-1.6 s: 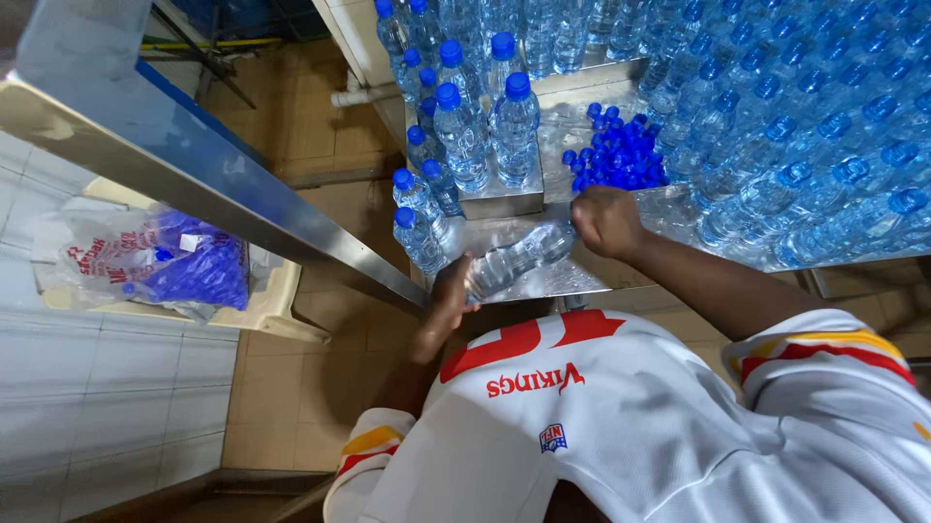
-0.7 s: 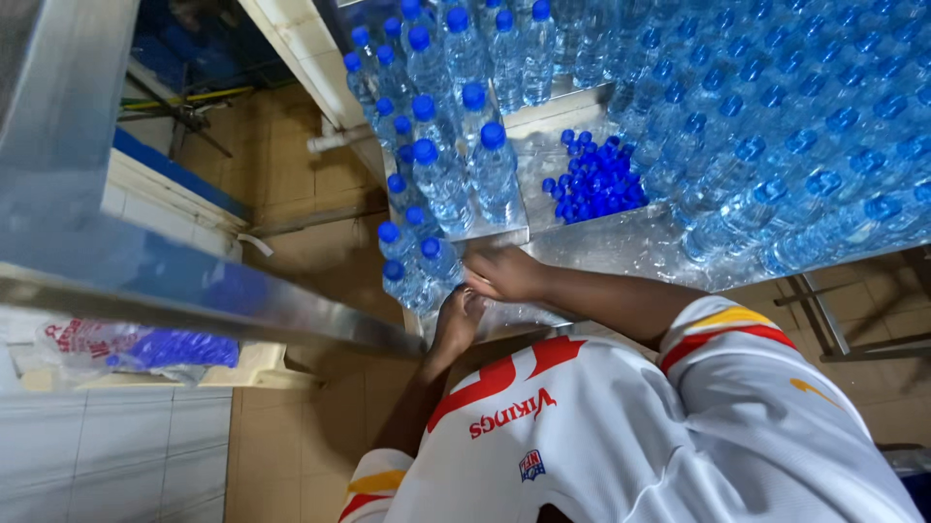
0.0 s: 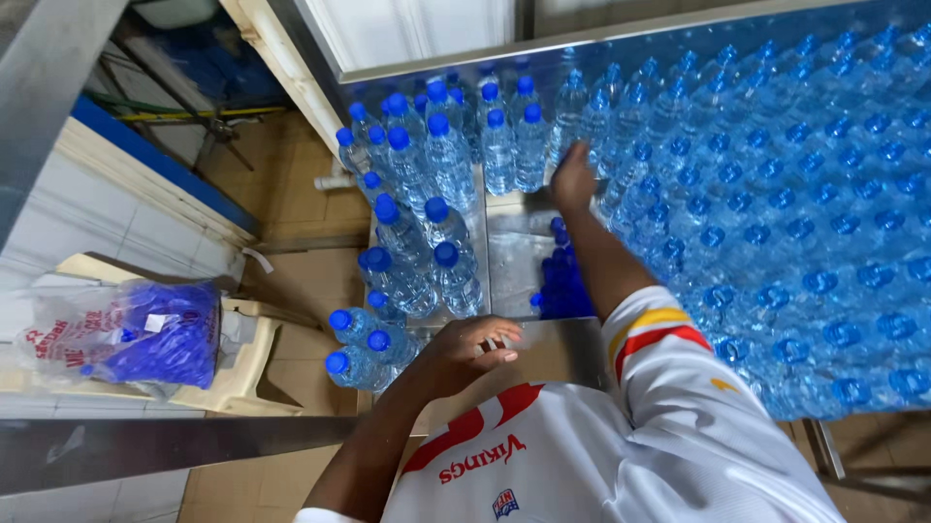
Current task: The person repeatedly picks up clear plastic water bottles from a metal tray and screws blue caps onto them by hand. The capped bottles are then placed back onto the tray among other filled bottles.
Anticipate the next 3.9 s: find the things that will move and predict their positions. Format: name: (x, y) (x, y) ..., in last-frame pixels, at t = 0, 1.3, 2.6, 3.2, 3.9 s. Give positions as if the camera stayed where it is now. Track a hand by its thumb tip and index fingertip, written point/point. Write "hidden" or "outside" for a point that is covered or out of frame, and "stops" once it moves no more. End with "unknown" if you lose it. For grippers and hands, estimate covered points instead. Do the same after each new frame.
clear water bottle: (594, 134) (471, 395) (390, 420) (359, 420) (359, 420)
left hand: (515, 353)/(520, 331) (414, 392)/(422, 391) (423, 434)/(380, 431) (457, 428)/(455, 417) (442, 355)/(449, 350)
right hand: (566, 164)/(579, 149) (530, 380)/(520, 347) (343, 423)/(374, 406) (528, 293)/(534, 284) (576, 58)/(573, 39)

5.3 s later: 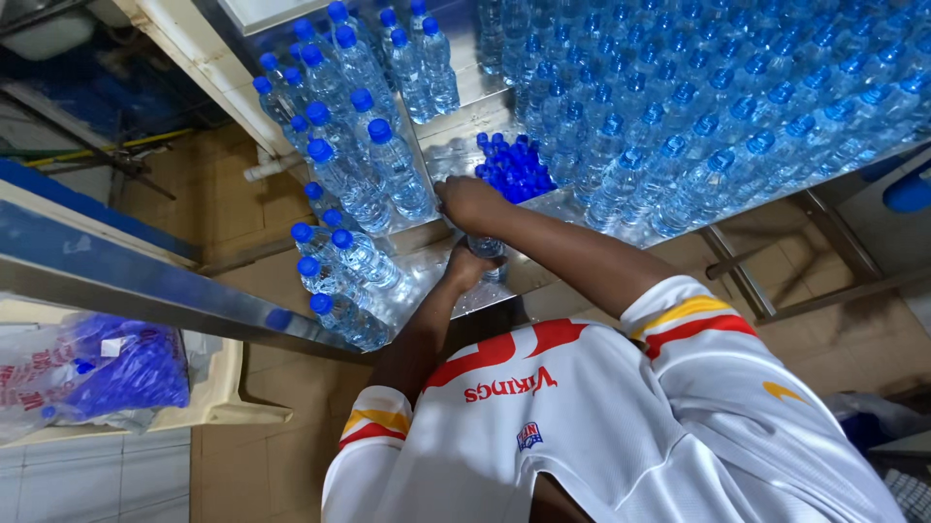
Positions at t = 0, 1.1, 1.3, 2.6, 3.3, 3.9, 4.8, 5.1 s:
clear water bottle: (486, 250) (490, 255) (491, 263) (468, 268) (405, 255) (387, 252) stops
clear water bottle: hidden hidden hidden hidden hidden hidden (578, 236) (472, 271)
left hand: (513, 260)/(494, 232) (513, 279)/(493, 239) (478, 274)/(468, 257) (419, 274)/(429, 287) (442, 286)/(430, 268) (455, 263)/(449, 257) (458, 270)/(470, 274) (416, 272)/(424, 262)
right hand: (440, 208)/(443, 199) (480, 237)/(471, 229) (489, 241)/(473, 232) (503, 235)/(509, 222) (380, 241)/(391, 227) (472, 210)/(473, 209) (558, 217)/(569, 218) (509, 219)/(509, 239)

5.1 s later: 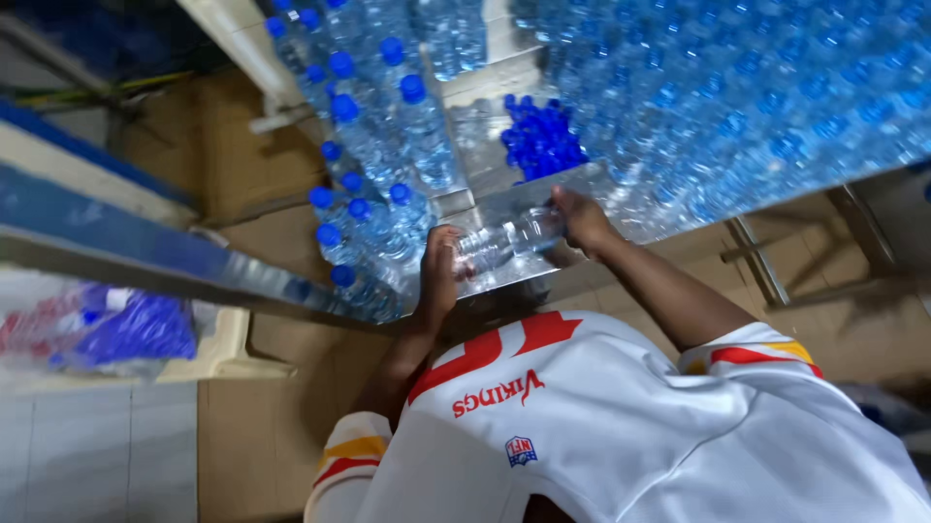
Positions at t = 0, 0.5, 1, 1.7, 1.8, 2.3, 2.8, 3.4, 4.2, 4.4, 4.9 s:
clear water bottle: (506, 243) (498, 230) (492, 230) (447, 206) stops
clear water bottle: hidden hidden hidden hidden hidden hidden (638, 145) (478, 261) (471, 274) (447, 260) (386, 265)
left hand: (448, 241)/(455, 230) (446, 234)/(449, 243) (482, 265)/(444, 246) (483, 233)/(459, 248) (478, 236)/(466, 261) (518, 220)/(501, 241) (530, 224)/(530, 226) (414, 270)/(441, 279) (448, 304)/(425, 282) (443, 308)/(416, 294) (429, 283)/(435, 267)
right hand: (552, 189)/(547, 210) (544, 173)/(537, 191) (538, 183)/(538, 202) (510, 151)/(515, 142) (513, 168)/(516, 161) (579, 98)/(590, 79) (627, 125)/(640, 114) (529, 214)/(513, 200) (514, 224)/(513, 242) (467, 216)/(475, 213) (413, 241)/(418, 219)

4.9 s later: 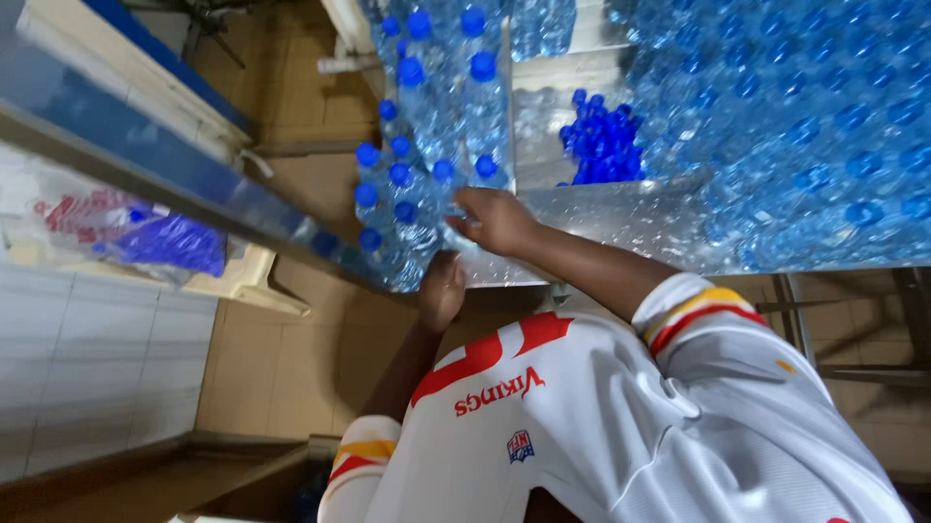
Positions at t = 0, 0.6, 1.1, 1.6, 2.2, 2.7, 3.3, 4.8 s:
clear water bottle: hidden hidden (688, 115) (653, 152) (507, 259) (495, 261) (463, 238) (458, 238)
left hand: (452, 264)/(461, 251) (542, 230)/(541, 232) (573, 224)/(575, 226) (534, 225)/(545, 233) (448, 248)/(456, 260) (438, 257)/(446, 266) (491, 286)/(494, 268) (529, 167)/(539, 171)
right hand: (446, 221)/(456, 201) (550, 130)/(554, 134) (677, 84)/(701, 79) (668, 148)/(683, 149) (559, 238)/(573, 221) (554, 221)/(560, 230) (448, 221)/(460, 202) (677, 117)/(692, 109)

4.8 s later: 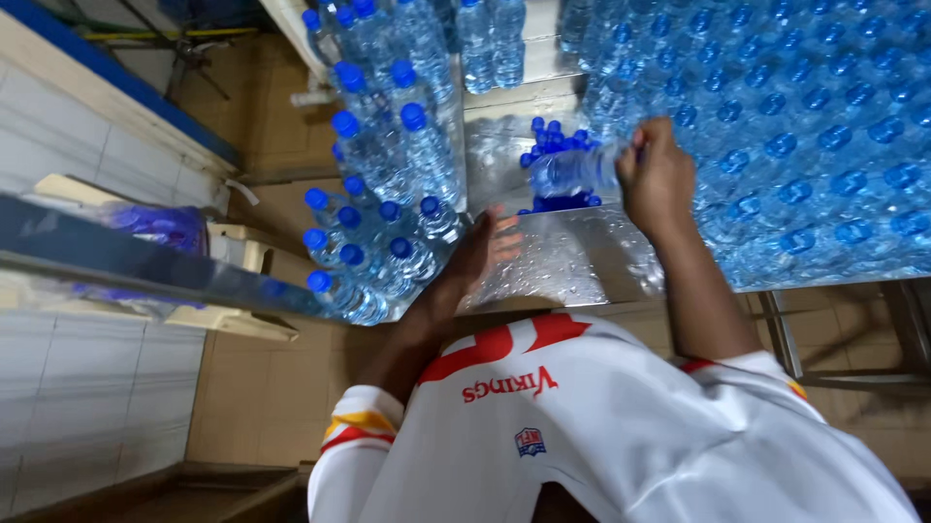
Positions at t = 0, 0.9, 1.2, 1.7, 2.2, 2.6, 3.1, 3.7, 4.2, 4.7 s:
clear water bottle: (576, 171) (490, 246) (495, 248) (477, 276) (458, 270) stops
clear water bottle: hidden hidden hidden hidden hidden (604, 81) (609, 90) (499, 241) (373, 321) (354, 372)
left hand: (488, 205)/(504, 205) (405, 239)/(415, 237) (436, 274)/(423, 251) (430, 301)/(424, 233) (453, 310)/(423, 230) (473, 271)/(440, 197) (465, 261)/(437, 196) (375, 282)/(398, 221) (301, 317)/(351, 322) (321, 383)/(335, 337)
right hand: (628, 150)/(640, 143) (588, 213)/(564, 215) (592, 202)/(568, 219) (455, 255)/(472, 244) (514, 162)/(518, 163) (513, 139)/(510, 131) (611, 72)/(616, 65) (572, 160)/(559, 164) (445, 256)/(431, 238) (430, 302)/(439, 284)

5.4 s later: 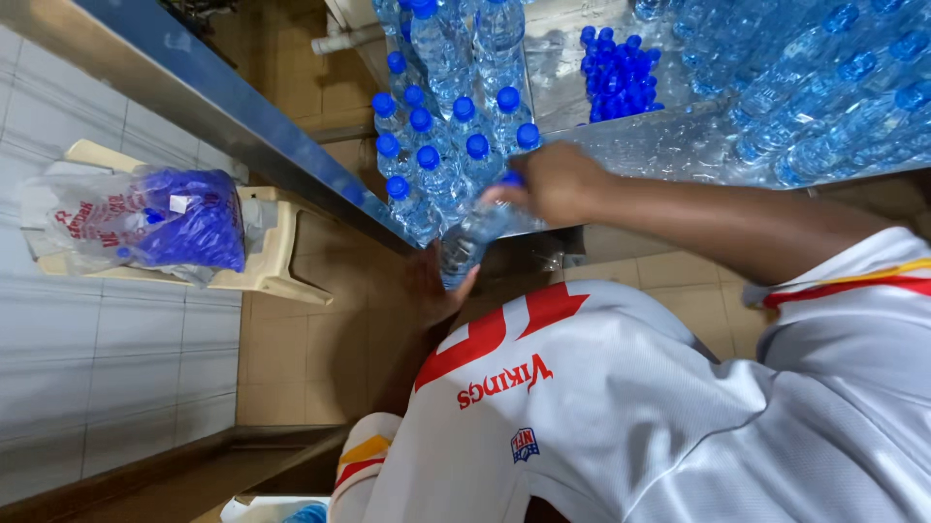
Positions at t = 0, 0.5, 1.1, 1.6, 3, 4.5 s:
clear water bottle: (473, 237) (463, 228) (469, 200) stops
clear water bottle: hidden hidden outside outside (548, 130) (518, 214)
left hand: (479, 266)/(438, 242) (487, 233)/(435, 233) (467, 262)/(424, 253) (444, 193)/(404, 187) (523, 210)/(490, 140) (529, 241)/(486, 220)
right hand: (487, 197)/(519, 182) (505, 134)/(517, 135) (583, 67)/(587, 66) outside outside/(605, 17) (499, 206)/(531, 193)

